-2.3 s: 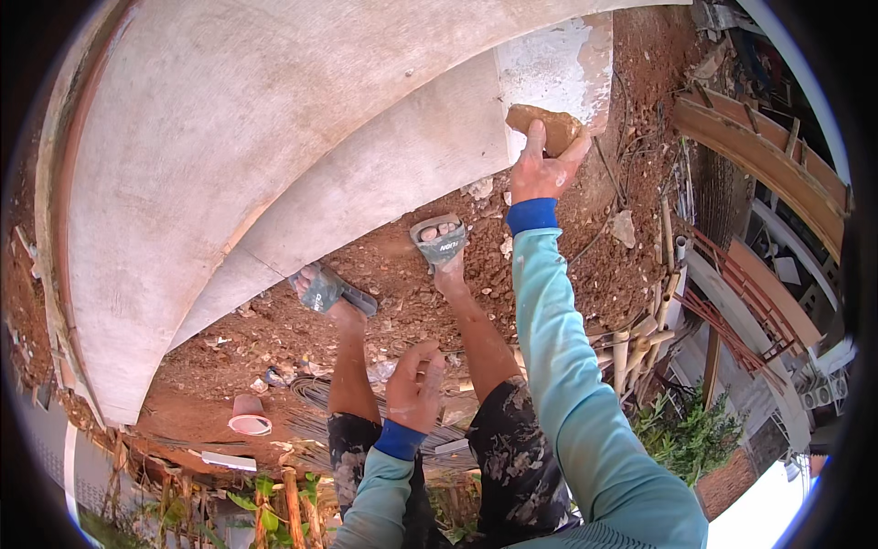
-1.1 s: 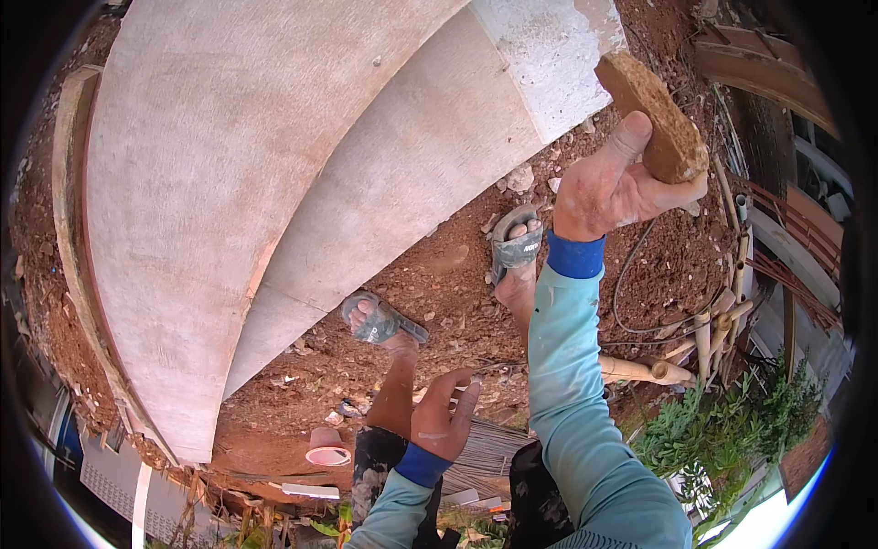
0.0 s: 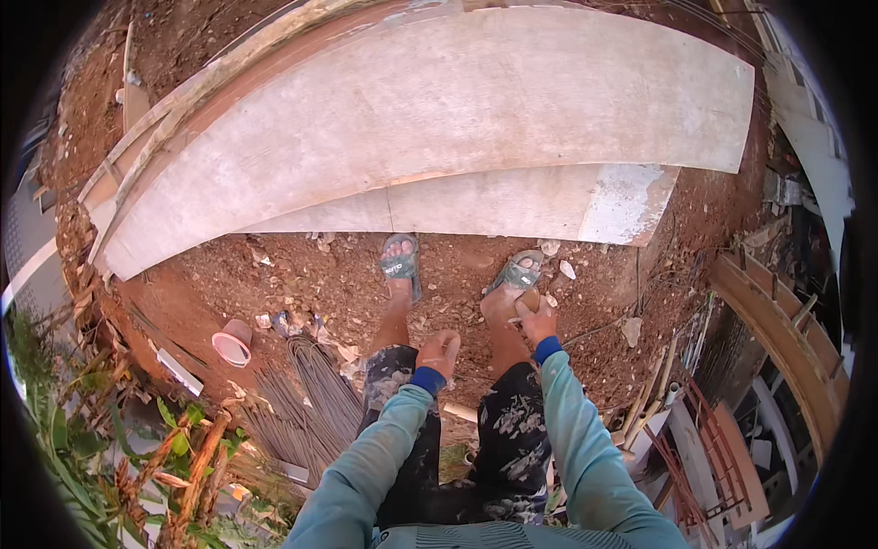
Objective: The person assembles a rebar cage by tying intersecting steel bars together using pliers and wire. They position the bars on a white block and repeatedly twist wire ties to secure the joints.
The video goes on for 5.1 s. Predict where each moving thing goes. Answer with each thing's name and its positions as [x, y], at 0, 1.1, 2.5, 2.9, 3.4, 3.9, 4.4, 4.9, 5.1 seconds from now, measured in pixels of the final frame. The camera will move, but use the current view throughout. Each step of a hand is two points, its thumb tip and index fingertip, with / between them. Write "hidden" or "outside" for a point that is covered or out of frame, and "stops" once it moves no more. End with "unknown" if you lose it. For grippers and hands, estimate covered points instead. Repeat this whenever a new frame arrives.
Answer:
left hand: [458, 340]/[454, 334] [318, 408]/[325, 402] [200, 369]/[205, 365] [181, 388]/[183, 384] [159, 352]/[163, 353] [146, 364]/[150, 363] [144, 372]/[147, 369] [140, 362]/[145, 360] [133, 378]/[136, 375]
right hand: [524, 297]/[533, 294] [276, 331]/[286, 316] [151, 254]/[153, 253] [143, 244]/[147, 245] [101, 288]/[105, 285] [110, 296]/[111, 296] [102, 315]/[104, 310] [113, 314]/[113, 309] [115, 343]/[116, 341]

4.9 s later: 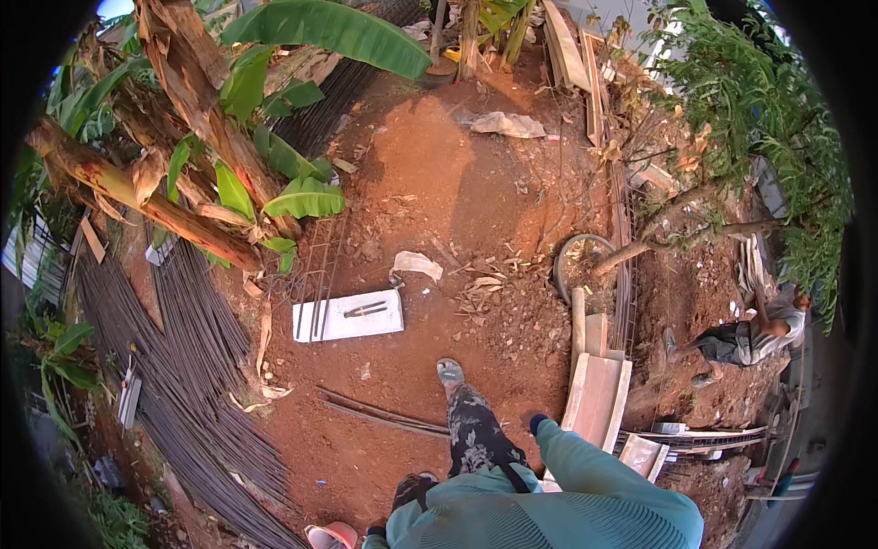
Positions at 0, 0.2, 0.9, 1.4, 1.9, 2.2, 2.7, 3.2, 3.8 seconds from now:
rebar cage: [320, 268] [320, 268] [320, 268] [318, 273] [324, 275] [322, 282] [341, 282] stops
steel pliers with yellow bands: [365, 310] [365, 310] [365, 310] [365, 310] [365, 312] [368, 308] [372, 267] stops
left hand: [391, 511]/[387, 514] [383, 450]/[381, 450] [367, 371]/[364, 375] [327, 306]/[313, 306] [331, 301]/[327, 309] [322, 310]/[319, 318] [355, 315]/[352, 319] stops
right hand: [519, 424]/[522, 427] [495, 313]/[494, 313] [429, 327]/[435, 326] [375, 317]/[371, 304] [375, 317]/[374, 310] [371, 312]/[378, 307] [381, 273]/[384, 266] [391, 269]/[388, 266] [393, 272]/[380, 264]

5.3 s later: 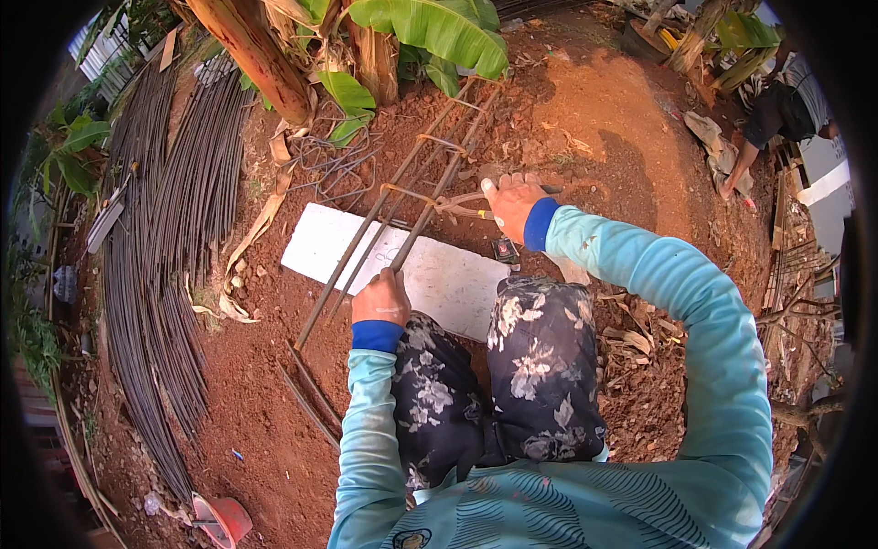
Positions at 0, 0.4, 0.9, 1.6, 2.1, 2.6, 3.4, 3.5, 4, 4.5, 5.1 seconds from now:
steel pliers with yellow bands: [480, 206] [471, 221] [476, 222] [484, 211] [483, 212] [477, 209] [490, 220] [485, 213] [479, 203] [475, 226] [484, 263]
left hand: [400, 275]/[389, 282] [387, 278]/[377, 289] [388, 277]/[378, 286] [398, 259]/[388, 267] [397, 259]/[387, 266] [396, 262]/[385, 269] [401, 261]/[394, 267] [401, 261]/[395, 267] [401, 261]/[396, 264] [402, 260]/[395, 264] [396, 251]/[386, 255]
right hand: [499, 209]/[488, 182] [494, 228]/[486, 213] [488, 238]/[495, 230] [491, 224]/[502, 218] [490, 223]/[498, 216] [481, 221]/[487, 208] [492, 230]/[497, 228] [491, 226]/[497, 224] [492, 221]/[497, 208] [479, 244]/[487, 246] [495, 257]/[508, 250]

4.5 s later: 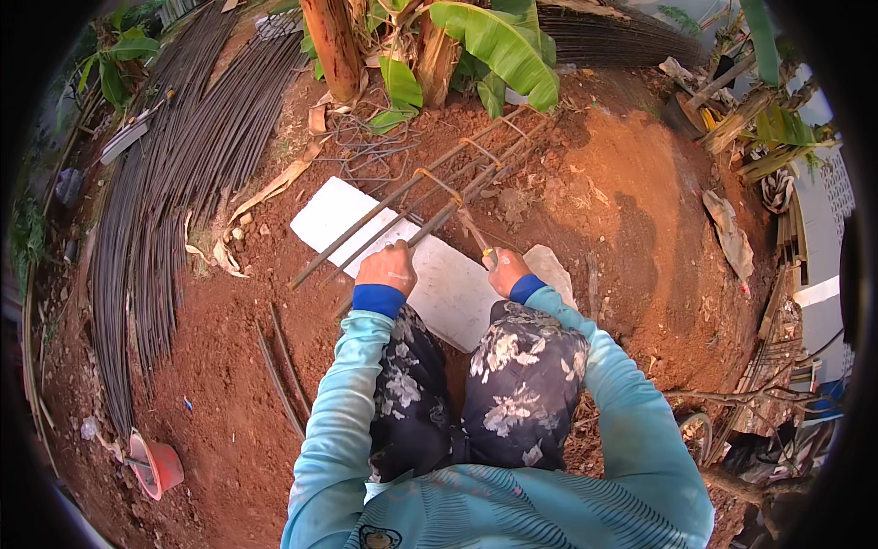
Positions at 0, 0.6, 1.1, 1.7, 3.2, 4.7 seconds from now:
rebar cage: [436, 189] [433, 184] [412, 181] [414, 200] [428, 211] [434, 201]
steel pliers with yellow bands: [483, 246] [483, 282] [505, 276] [530, 269] [521, 206] [482, 246]
left hand: [407, 257]/[399, 259] [403, 247]/[393, 248] [369, 242]/[355, 245] [369, 275]/[358, 276] [374, 297]/[364, 300] [372, 293]/[361, 297]
right hand: [482, 264]/[489, 269] [495, 280]/[509, 277] [560, 358]/[567, 357] [529, 285]/[529, 290] [518, 202]/[528, 225] [477, 247]/[487, 247]

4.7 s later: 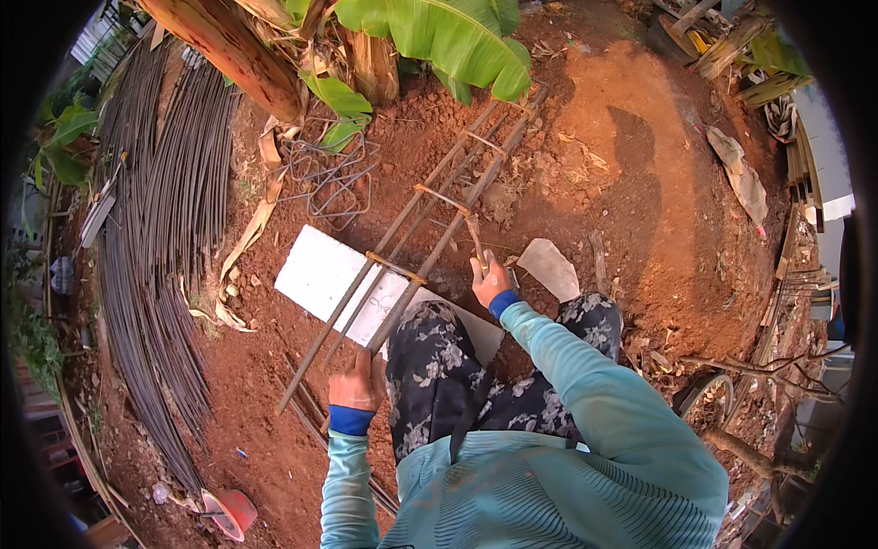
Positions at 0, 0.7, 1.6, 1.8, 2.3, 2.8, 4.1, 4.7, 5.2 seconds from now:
rebar cage: [416, 240] [420, 234] [424, 230] [423, 228] [428, 220] [426, 216] [438, 224] [428, 222] [418, 236]
steel pliers with yellow bands: [480, 255] [500, 244] [498, 233] [499, 229] [489, 231] [509, 244] [497, 255] [488, 253] [488, 277]
left hand: [377, 359]/[368, 364] [380, 347]/[371, 353] [385, 350]/[377, 354] [381, 344]/[373, 350] [389, 343]/[381, 343] [389, 330]/[378, 335] [399, 337]/[390, 338] [388, 334]/[378, 337] [393, 333]/[383, 334]
right hand: [474, 259]/[485, 253] [496, 252]/[503, 256] [495, 243]/[502, 227] [506, 243]/[511, 224] [485, 235]/[491, 223] [505, 254]/[501, 260] [482, 252]/[484, 271] [475, 258]/[474, 277] [483, 283]/[479, 304]

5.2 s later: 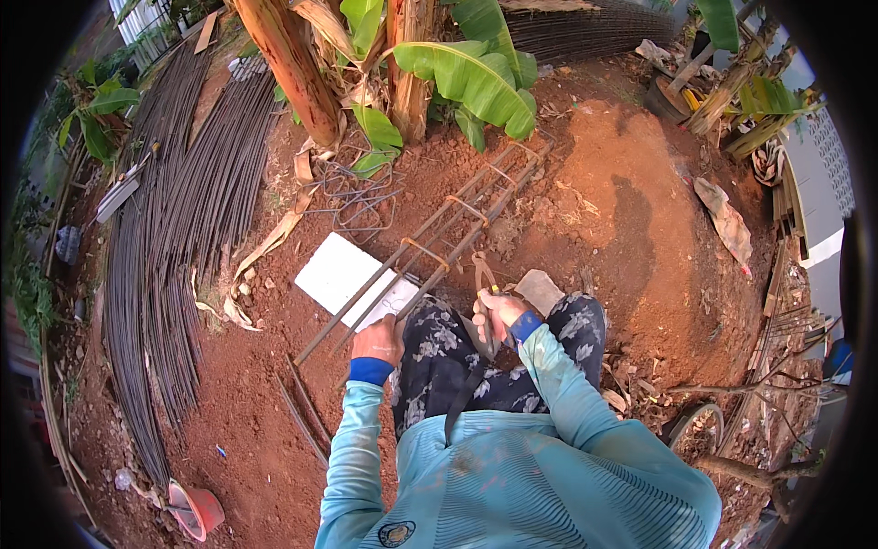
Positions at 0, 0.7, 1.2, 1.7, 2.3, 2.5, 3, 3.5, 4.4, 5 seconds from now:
rebar cage: [432, 247] [429, 248] [407, 241] [378, 271] [379, 297] [376, 302] [372, 310] stops
steel pliers with yellow bands: [487, 288] [518, 315] [513, 325] [520, 315] [495, 316] [478, 337] [411, 384] [403, 381] [426, 351] [415, 379]
left hand: [401, 327]/[392, 328] [385, 275]/[361, 270] [355, 265]/[334, 274] [293, 328]/[279, 327] [341, 376]/[327, 377] [343, 375]/[330, 376] [354, 373]/[342, 370] [359, 372]/[351, 367] [354, 379]/[345, 381] [357, 384]/[348, 388]
right hand: [482, 293]/[478, 312] [518, 323]/[509, 328] [518, 331]/[505, 324] [525, 321]/[514, 311] [494, 316]/[488, 320] [475, 344]/[469, 350] [409, 390]/[409, 401] [399, 378]/[397, 398] [438, 357]/[439, 349] [418, 387]/[431, 385]

